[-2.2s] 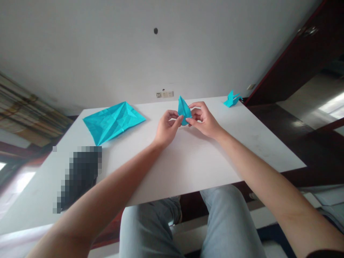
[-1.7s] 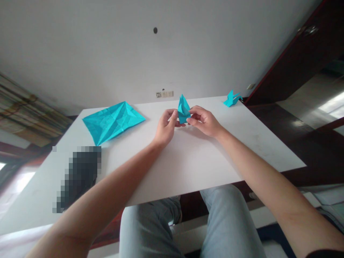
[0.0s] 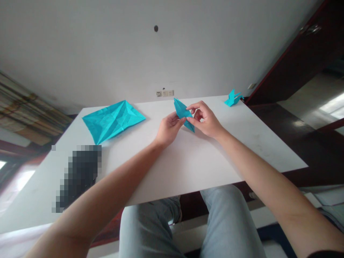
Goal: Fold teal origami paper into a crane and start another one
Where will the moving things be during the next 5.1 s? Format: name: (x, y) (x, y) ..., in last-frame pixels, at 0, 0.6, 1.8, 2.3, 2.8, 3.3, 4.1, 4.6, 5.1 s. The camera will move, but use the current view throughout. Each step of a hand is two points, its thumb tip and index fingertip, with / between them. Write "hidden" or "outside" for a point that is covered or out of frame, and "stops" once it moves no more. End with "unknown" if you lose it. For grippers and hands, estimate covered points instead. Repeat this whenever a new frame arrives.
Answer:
partly folded teal origami crane: (184, 115) (184, 114) (185, 117) (187, 121) (188, 123) (189, 123) (188, 123) (188, 124) (189, 126)
left hand: (189, 118)/(188, 115) (188, 117)/(185, 114) (188, 118)/(183, 115) (192, 121)/(189, 123) (194, 122)/(190, 124) (194, 122)/(190, 125) (194, 121)/(190, 125) (195, 123)/(189, 127) (196, 125)/(190, 128)
right hand: (185, 119)/(186, 111) (185, 119)/(188, 109) (192, 114)/(183, 118) (189, 113)/(190, 103) (192, 110)/(194, 102) (191, 111)/(193, 102) (190, 112)/(195, 102) (191, 113)/(196, 103) (193, 111)/(198, 104)

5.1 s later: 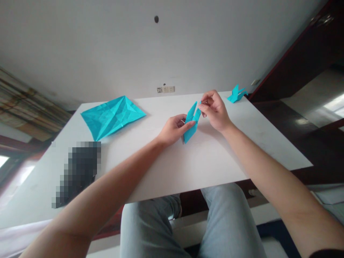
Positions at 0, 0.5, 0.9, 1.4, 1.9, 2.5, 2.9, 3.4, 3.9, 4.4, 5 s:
right hand: (195, 107)/(200, 99) (198, 102)/(205, 102) (195, 106)/(201, 98) (192, 110)/(197, 111) (195, 106)/(199, 105) (195, 111)/(199, 106) (196, 109)/(199, 107) (195, 107)/(199, 107) (194, 106)/(196, 110) (193, 108)/(196, 112) (194, 105)/(196, 114)

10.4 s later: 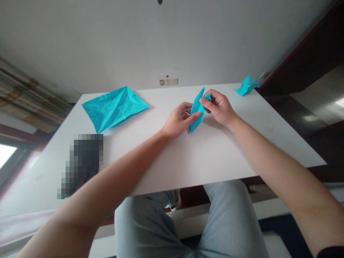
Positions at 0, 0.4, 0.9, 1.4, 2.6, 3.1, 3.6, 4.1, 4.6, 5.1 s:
left hand: (204, 113)/(195, 111) (205, 112)/(191, 117) (206, 110)/(192, 118) (202, 105)/(189, 114) (202, 105)/(189, 114) (203, 109)/(191, 116) stops
right hand: (200, 100)/(207, 105) (197, 104)/(204, 112) (205, 94)/(207, 107) (207, 93)/(211, 101) (206, 95)/(211, 95) (212, 89)/(210, 88) (208, 101)/(207, 89) (207, 98)/(202, 93) (207, 91)/(206, 93) (211, 89)/(211, 94)

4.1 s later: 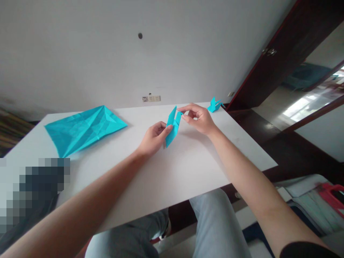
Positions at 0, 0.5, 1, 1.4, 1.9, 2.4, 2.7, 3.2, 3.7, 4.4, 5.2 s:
partly folded teal origami crane: (173, 127) (174, 129) (173, 127) (173, 128) (175, 128) (176, 128) (178, 131) (179, 133) (178, 132) (176, 132) (176, 136)
left hand: (176, 125)/(167, 133) (178, 127)/(168, 134) (178, 126)/(167, 133) (178, 127)/(168, 133) (178, 128)/(170, 135) (176, 130)/(175, 135) (178, 133)/(176, 138) (178, 135)/(176, 141) (176, 133)/(173, 142) (174, 132)/(172, 143) (175, 134)/(174, 146)
right hand: (181, 117)/(176, 112) (180, 112)/(180, 113) (182, 111)/(185, 113) (181, 110)/(183, 115) (187, 107)/(186, 111) (182, 119)/(182, 111) (182, 118)/(181, 113) (183, 119)/(186, 114) (187, 117)/(191, 113) (196, 107)/(194, 106) (185, 113)/(184, 115)

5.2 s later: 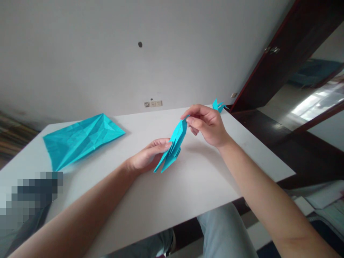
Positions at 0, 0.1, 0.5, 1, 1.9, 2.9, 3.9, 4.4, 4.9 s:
partly folded teal origami crane: (174, 145) (174, 145) (174, 145) (162, 141) (159, 141) (159, 141) (160, 143) (161, 145) (162, 146)
left hand: (173, 143)/(173, 155) (173, 143)/(173, 155) (173, 143)/(173, 155) (166, 138)/(158, 147) (165, 139)/(154, 144) (165, 140)/(153, 144) (167, 140)/(159, 145) (163, 140)/(164, 146) (166, 142)/(166, 149)
right hand: (182, 119)/(182, 121) (183, 119)/(182, 121) (184, 118)/(184, 121) (183, 121)/(183, 121) (182, 124)/(183, 122) (181, 124)/(183, 123) (180, 128)/(187, 127) (185, 133)/(193, 133) (187, 130)/(194, 132)

